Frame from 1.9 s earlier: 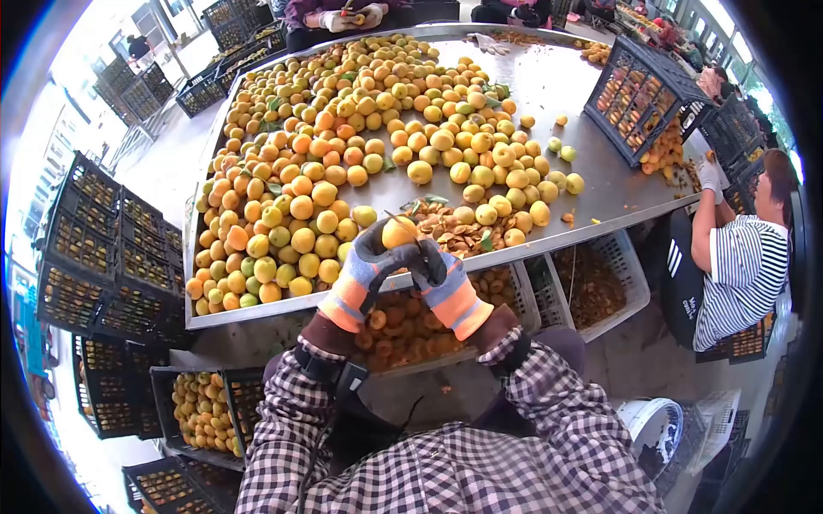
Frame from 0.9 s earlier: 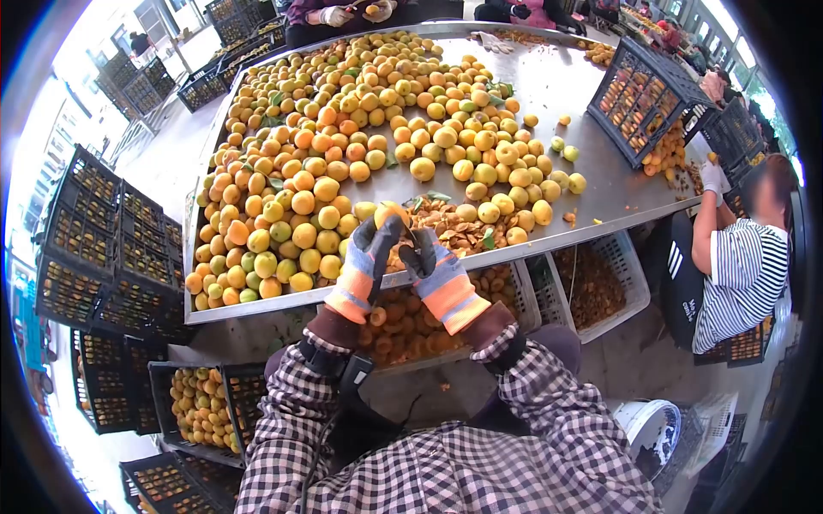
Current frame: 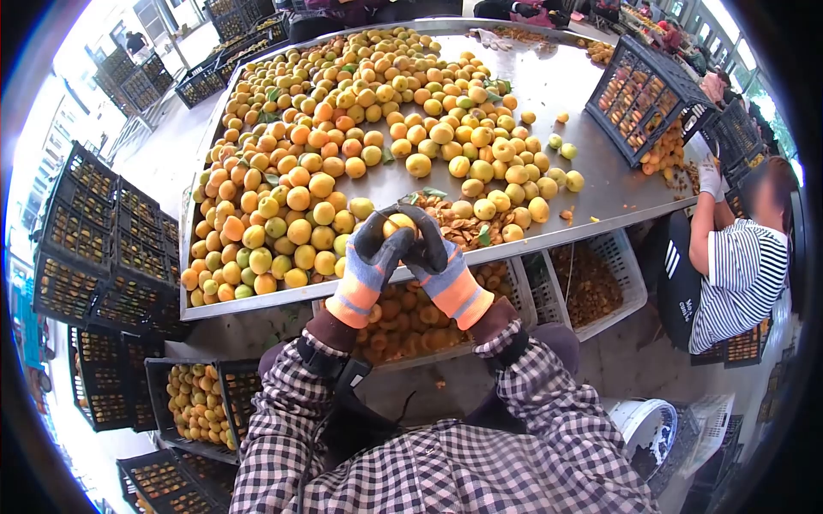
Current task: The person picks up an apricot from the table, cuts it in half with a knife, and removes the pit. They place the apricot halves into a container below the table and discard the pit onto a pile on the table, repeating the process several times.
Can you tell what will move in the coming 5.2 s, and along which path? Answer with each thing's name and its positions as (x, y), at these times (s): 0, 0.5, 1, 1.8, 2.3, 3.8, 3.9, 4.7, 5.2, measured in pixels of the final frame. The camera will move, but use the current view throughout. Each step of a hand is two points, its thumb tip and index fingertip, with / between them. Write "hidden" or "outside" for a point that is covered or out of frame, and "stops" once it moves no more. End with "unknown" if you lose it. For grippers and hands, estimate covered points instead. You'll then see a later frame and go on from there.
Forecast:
curved pitting knife: (430, 216) (445, 207) (454, 217) (514, 208) (498, 198) (396, 218) (398, 220) (429, 204) (448, 194)
yellow-orange apricot: (399, 227) (404, 240) (409, 242) (428, 261) (428, 255) (379, 221) (382, 225) (395, 240) hidden
left hand: (407, 234)/(403, 211) (401, 240)/(418, 213) (419, 246)/(417, 216) (448, 277)/(444, 254) (440, 269)/(440, 239) (375, 205)/(389, 212) (375, 208)/(394, 216) (399, 236)/(406, 229) (426, 251)/(430, 237)
right hand: (405, 257)/(405, 216) (429, 227)/(432, 196) (432, 221)/(433, 197) (488, 202)/(477, 189) (489, 182)/(475, 180) (392, 232)/(385, 210) (396, 235)/(388, 218) (410, 250)/(405, 232) (440, 214)/(444, 200)

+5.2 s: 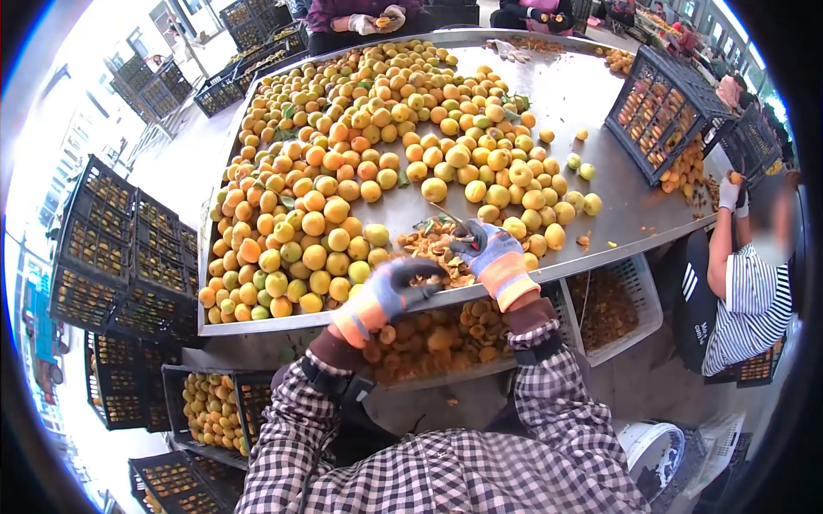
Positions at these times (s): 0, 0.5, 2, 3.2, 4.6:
curved pitting knife: (460, 226) (473, 228) (431, 256) (427, 267) hidden
yellow apricot: (370, 191) (370, 191) (400, 248) (411, 259) (411, 251)
left hand: (436, 288)/(440, 273) (370, 195)/(376, 179) (411, 267)/(405, 232) (412, 276)/(423, 251) (396, 246)/(418, 248)
right hand: (452, 247)/(456, 232) (468, 241)/(477, 234) (440, 282)/(440, 257) (423, 291)/(424, 271) (420, 282)/(429, 263)

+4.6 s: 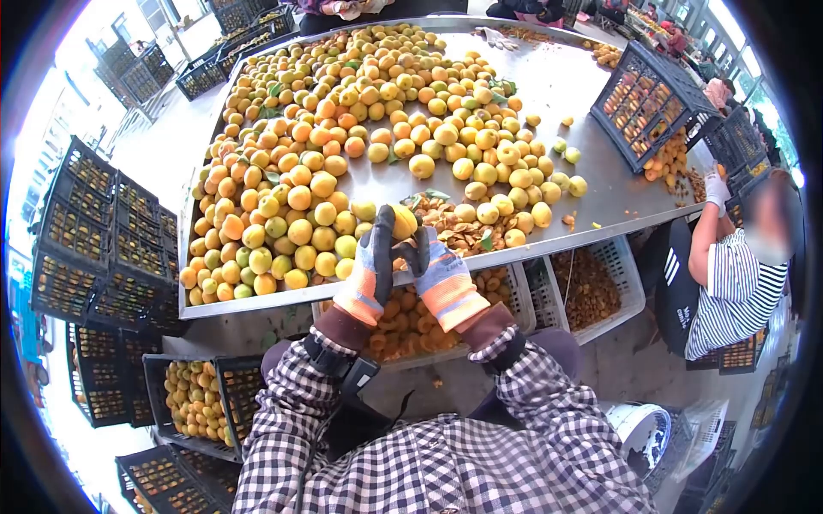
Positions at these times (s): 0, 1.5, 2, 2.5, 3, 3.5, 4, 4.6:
curved pitting knife: hidden (441, 237) (413, 223) (396, 224) (421, 207) (459, 198) hidden hidden
yellow apricot: (401, 222) (415, 235) hidden hidden hidden hidden hidden hidden
left hand: (389, 215)/(410, 218) (422, 241)/(434, 225) (403, 223)/(415, 217) (383, 210)/(398, 207) (383, 207)/(397, 204) (421, 250)/(428, 229) (327, 128)/(327, 117) (348, 111)/(323, 93)
right hand: (410, 254)/(419, 235) (430, 244)/(427, 220) (402, 245)/(409, 223) (383, 242)/(392, 226) (397, 217)/(410, 203) (441, 210)/(450, 193) (394, 257)/(402, 234) (397, 256)/(403, 243)

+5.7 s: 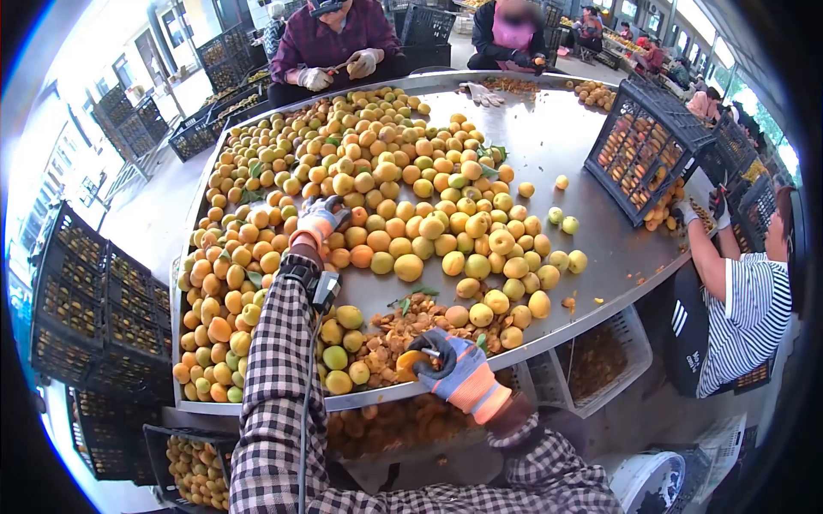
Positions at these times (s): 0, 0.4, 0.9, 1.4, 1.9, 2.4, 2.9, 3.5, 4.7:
curved pitting knife: (431, 353) (464, 345) (467, 356) (438, 391) (437, 360) (420, 369) (412, 380) (407, 371) hidden
orange apricot: hidden hidden (357, 264) (364, 337) (372, 364) (379, 373) (376, 384) (381, 373) (385, 361)
apricot half: (411, 364) (444, 362) (451, 379) (440, 417) hidden hidden hidden hidden hidden
left hand: (349, 213)/(339, 202) (377, 275)/(374, 261) (363, 266)/(361, 248) (357, 349)/(365, 317) (371, 380)/(383, 336) (386, 395)/(391, 348) (387, 406)/(389, 355) (397, 393)/(393, 349) (370, 372)/(406, 365)
right hand: (416, 368)/(419, 347) (452, 369)/(454, 344) (457, 383)/(460, 361) (446, 423)/(441, 400) (432, 393)/(431, 376) (421, 394)/(418, 379) (408, 404)/(401, 388) (407, 394)/(408, 375) (393, 388)/(397, 369)

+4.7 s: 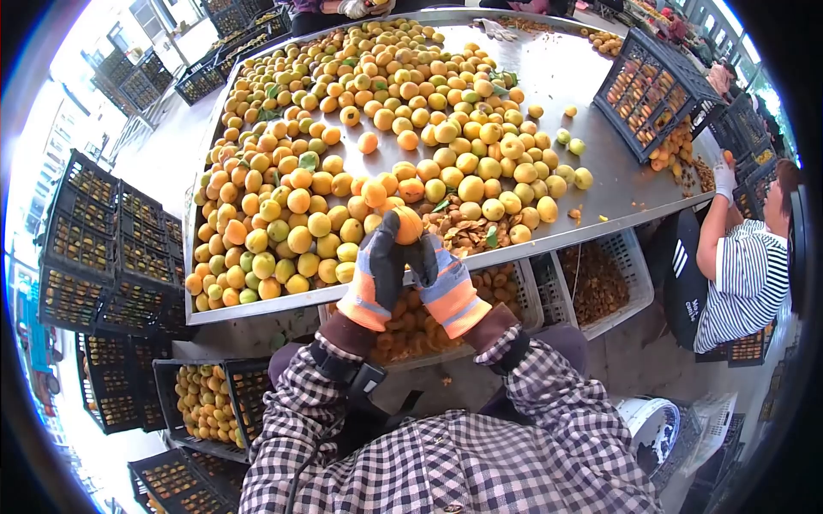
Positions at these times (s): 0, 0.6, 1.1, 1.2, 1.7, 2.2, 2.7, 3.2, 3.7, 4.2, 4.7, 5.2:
curved pitting knife: hidden hidden (405, 231) (405, 233) (448, 233) (543, 202) (511, 209) (503, 199) (491, 207) (510, 198) (519, 204) (502, 198)
orange apricot: (405, 225) (406, 230) (412, 239) (411, 241) (397, 238) (438, 260) (437, 264) (434, 259) (432, 251) (411, 252) hidden hidden
left hand: (391, 233)/(425, 233) (414, 237)/(414, 219) (418, 252)/(416, 220) (417, 253)/(417, 221) (408, 246)/(407, 214) (449, 273)/(453, 248) (455, 278)/(452, 252) (447, 271)/(446, 245) (435, 263)/(443, 235) (427, 263)/(407, 201) (412, 241)/(409, 216) (385, 194)/(377, 177)
right hand: (409, 265)/(414, 244) (421, 257)/(418, 217) (410, 264)/(415, 227) (409, 266)/(415, 229) (442, 257)/(439, 217) (520, 190)/(507, 181) (487, 208)/(475, 191) (497, 182)/(482, 182) (489, 184)/(477, 199) (512, 177)/(498, 177) (522, 182)/(510, 184) (492, 190)/(483, 191)

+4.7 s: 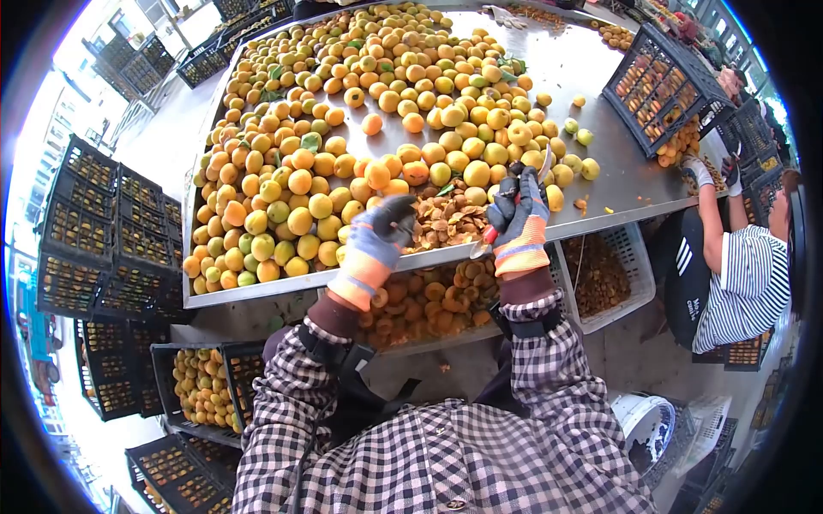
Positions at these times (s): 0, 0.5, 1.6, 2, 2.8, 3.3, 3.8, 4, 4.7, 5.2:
curved pitting knife: (527, 190) (510, 182) (434, 220) (437, 221) (433, 229) (429, 231) (427, 226) hidden hidden hidden
orange apricot: (377, 175) (382, 167) (397, 208) (398, 209) (397, 217) (403, 220) (404, 217) (409, 216) (418, 207) (416, 210)
left hand: (416, 224)/(413, 198) (389, 175)/(381, 158) (412, 231)/(411, 189) (408, 233)/(409, 188) (422, 249)/(419, 196) (419, 240)/(419, 197) (420, 240)/(414, 190) (418, 226)/(422, 197) (415, 203)/(443, 214) (416, 215)/(419, 195)
right hand: (531, 168)/(518, 169) (500, 174)/(490, 175) (439, 242)/(442, 222) (449, 243)/(446, 220) (438, 252)/(438, 228) (429, 251)/(431, 235) (424, 251)/(425, 231) (416, 248)/(421, 232) (419, 241)/(424, 228) (428, 235)/(431, 203)

